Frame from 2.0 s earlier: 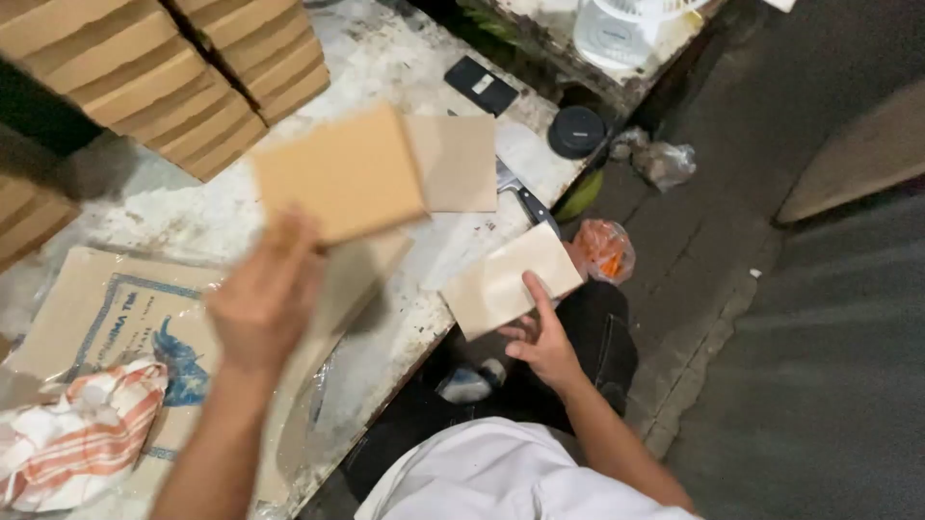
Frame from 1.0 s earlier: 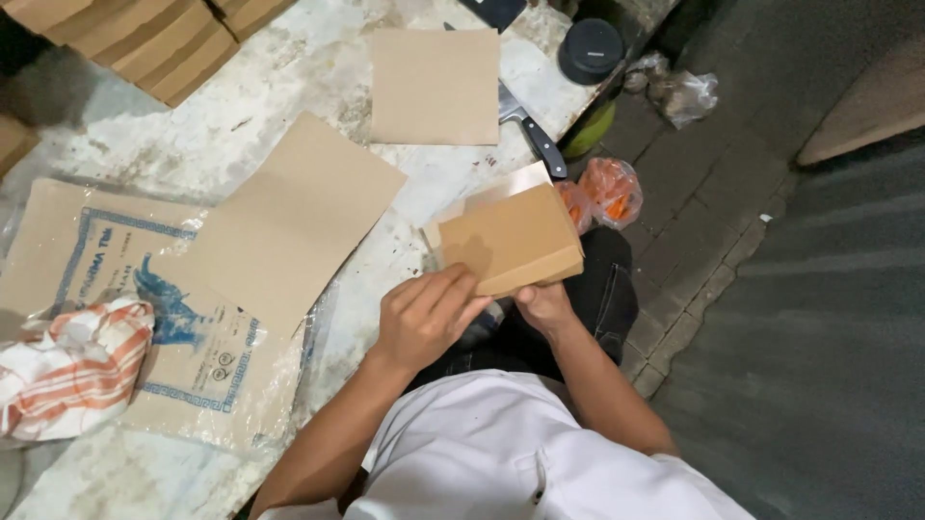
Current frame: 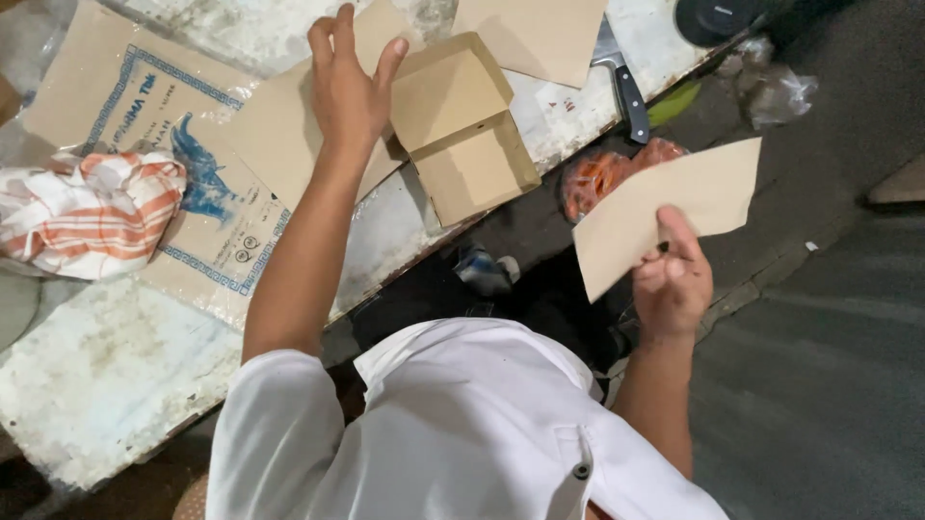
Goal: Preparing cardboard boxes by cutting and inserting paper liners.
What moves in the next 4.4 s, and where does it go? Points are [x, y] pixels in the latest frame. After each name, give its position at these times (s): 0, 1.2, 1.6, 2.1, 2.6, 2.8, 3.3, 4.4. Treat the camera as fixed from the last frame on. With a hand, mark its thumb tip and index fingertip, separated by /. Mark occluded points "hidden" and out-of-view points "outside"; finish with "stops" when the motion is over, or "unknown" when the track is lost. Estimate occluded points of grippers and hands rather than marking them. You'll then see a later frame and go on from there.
brown cardboard box: [462, 130] [446, 119] [451, 124] [448, 126] [456, 121] [469, 152] [473, 174] [378, 189]
small glossy paper liner: [665, 205] [476, 170] [464, 176] [471, 179] [471, 179] [471, 179] hidden hidden
left hand: [398, 41]/[347, 8] [466, 216]/[448, 199] [453, 234]/[439, 218] [457, 202]/[431, 168] [390, 110]/[358, 70] [408, 153]/[408, 114] [455, 236]/[451, 194] [384, 228]/[381, 220]
right hand: [669, 263]/[668, 215] [505, 220]/[519, 176] [488, 198]/[516, 169] [513, 212]/[533, 168] [513, 220]/[557, 166] [520, 206]/[561, 160] [527, 205]/[563, 157] [455, 203]/[458, 205]

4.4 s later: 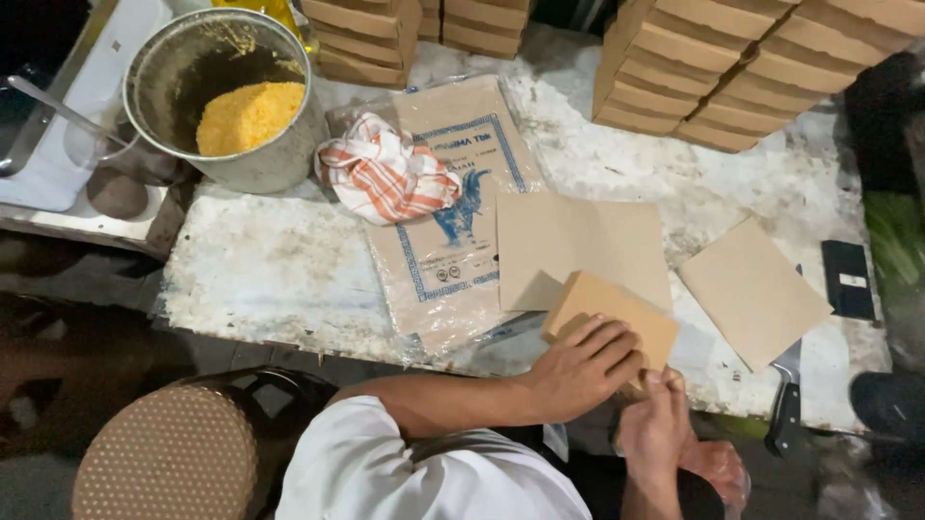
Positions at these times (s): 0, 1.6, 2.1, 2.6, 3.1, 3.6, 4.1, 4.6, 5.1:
brown cardboard box: hidden hidden hidden [685, 360] [659, 361] [729, 266] [668, 191] stops
square tan paper sheet: [753, 292] [753, 292] [753, 292] [753, 292] [753, 292] [753, 292] [768, 291] [750, 296] [742, 337]
right hand: [651, 376]/[651, 380] [637, 352]/[638, 349] [636, 348]/[645, 349] [688, 404]/[745, 376] [674, 443]/[714, 415] [736, 349]/[763, 339] [697, 337]/[750, 327] [709, 340]/[711, 342] [663, 384]/[700, 371]

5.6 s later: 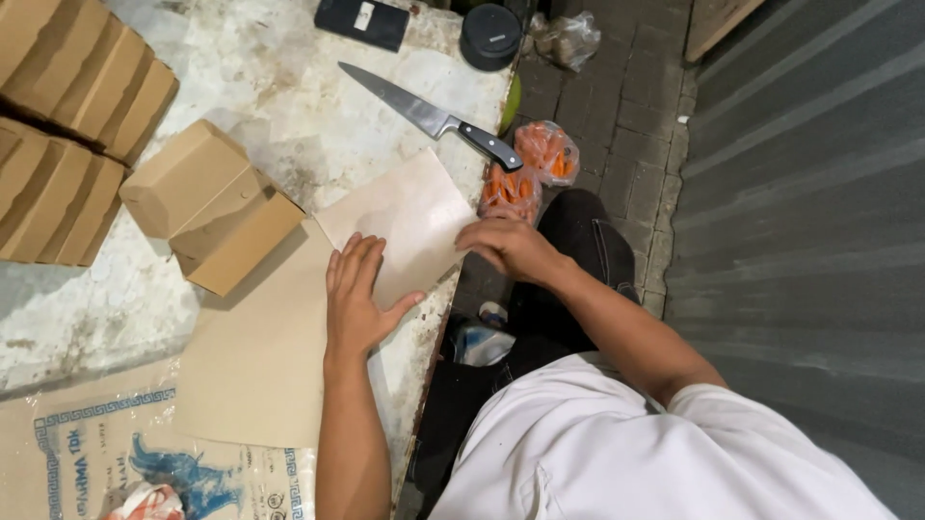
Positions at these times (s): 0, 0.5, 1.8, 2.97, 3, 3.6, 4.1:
square tan paper sheet: [400, 227] [416, 231] [420, 233] [421, 234] [418, 232] [417, 218] [407, 226]
left hand: [426, 295]/[384, 241] [379, 270]/[371, 299] [383, 280]/[379, 272] [414, 284]/[384, 254] [415, 283]/[384, 254] [418, 274]/[379, 260] [417, 279]/[380, 264]
right hand: [469, 247]/[456, 248] [483, 225]/[483, 198] [470, 213]/[479, 201] [466, 212]/[471, 203] [465, 211]/[471, 204] [420, 261]/[422, 255] [437, 225]/[441, 216]

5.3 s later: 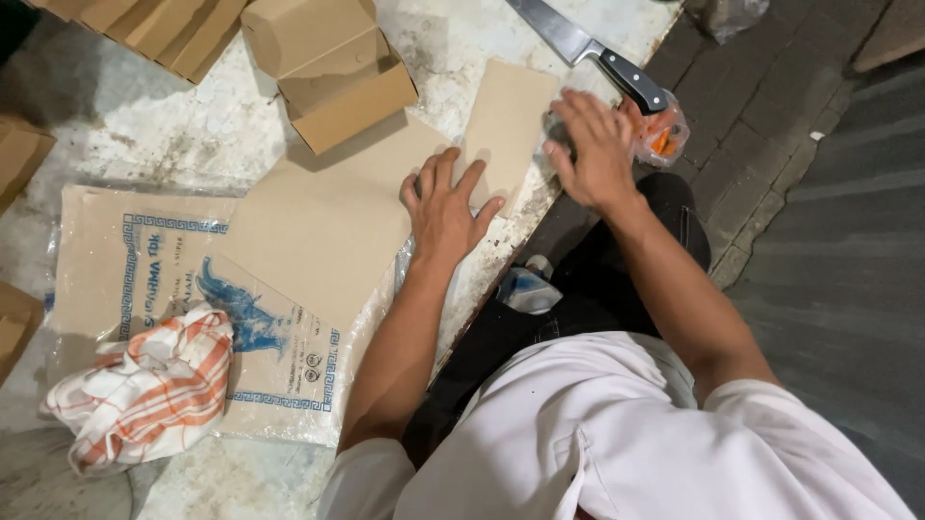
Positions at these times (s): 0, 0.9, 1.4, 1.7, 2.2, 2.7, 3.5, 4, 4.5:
left hand: [500, 201]/[481, 167] [484, 195]/[492, 162] [479, 195]/[491, 157] [480, 195]/[490, 160] [508, 203]/[487, 159] [507, 205]/[488, 160] stops
right hand: [545, 139]/[551, 101] [521, 163]/[554, 97] [523, 165]/[549, 114] [530, 169]/[507, 140] [541, 145]/[532, 113] [523, 188]/[522, 146] [519, 219]/[508, 191] [523, 210]/[514, 182] [533, 182]/[527, 146]

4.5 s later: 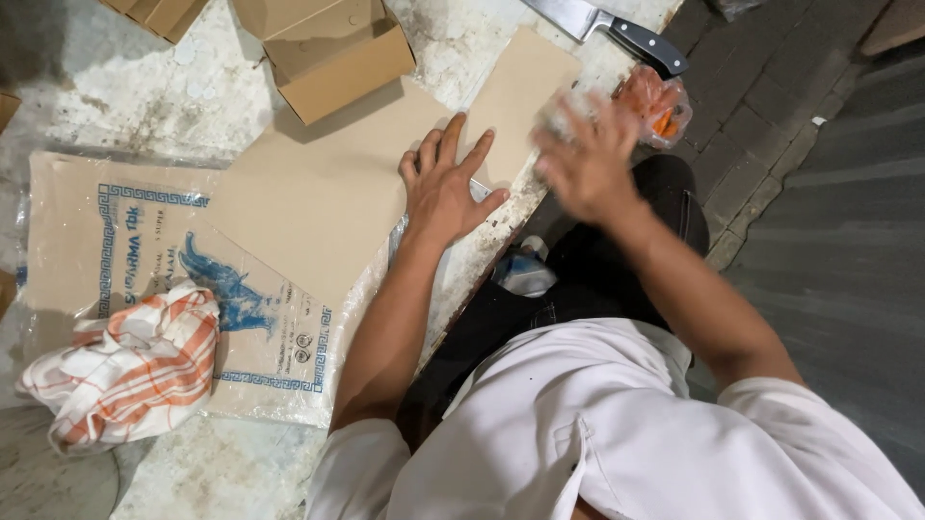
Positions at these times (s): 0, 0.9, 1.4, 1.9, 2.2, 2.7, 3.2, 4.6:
square tan paper sheet: [519, 104] [513, 110] [501, 118] [506, 121] [509, 114] [501, 109] [513, 136] [498, 123]
black-handled kitchen knife: [598, 23] [598, 23] [598, 23] [592, 15] [627, 56] [628, 270] [586, 246] [565, 222]
left hand: [509, 191]/[491, 133] [511, 179]/[486, 133] [529, 232]/[525, 168] [519, 187]/[522, 174] [506, 170]/[509, 169] [492, 155]/[496, 151] [518, 196]/[519, 174] [538, 185]/[549, 148]
right hand: [535, 161]/[531, 122] [498, 230]/[512, 141] [542, 185]/[535, 165] [613, 39]/outside [646, 85]/[643, 70] [647, 317]/[654, 332] [580, 280]/[577, 290] [553, 246]/[549, 247]

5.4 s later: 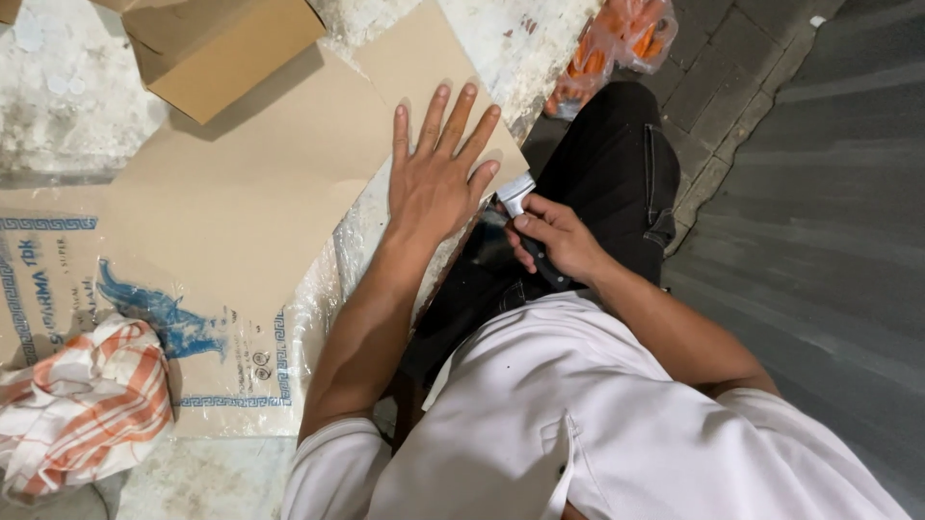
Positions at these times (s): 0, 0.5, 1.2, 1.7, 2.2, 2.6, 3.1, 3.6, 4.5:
square tan paper sheet: [431, 90] [428, 85] [422, 88] [420, 84] [426, 89] [435, 93] [445, 108] [445, 113] [464, 123]
black-handled kitchen knife: [517, 202] [517, 196] [512, 192] [517, 192] [521, 191] [525, 197] [530, 209] [517, 205] [533, 186]
left hand: [498, 161]/[496, 104] [495, 159]/[503, 105] [495, 159]/[493, 102] [498, 161]/[495, 101] [502, 163]/[490, 99] [504, 169]/[496, 105] [506, 160]/[494, 90] [491, 147]/[467, 77] [506, 143]/[479, 68]
right hand: [515, 219]/[502, 213] [514, 210]/[501, 207] [510, 209]/[507, 215] [520, 220]/[523, 229] [519, 216]/[526, 229] [522, 222]/[526, 231] [529, 242]/[533, 251] [512, 214]/[504, 216] [526, 215]/[514, 216]

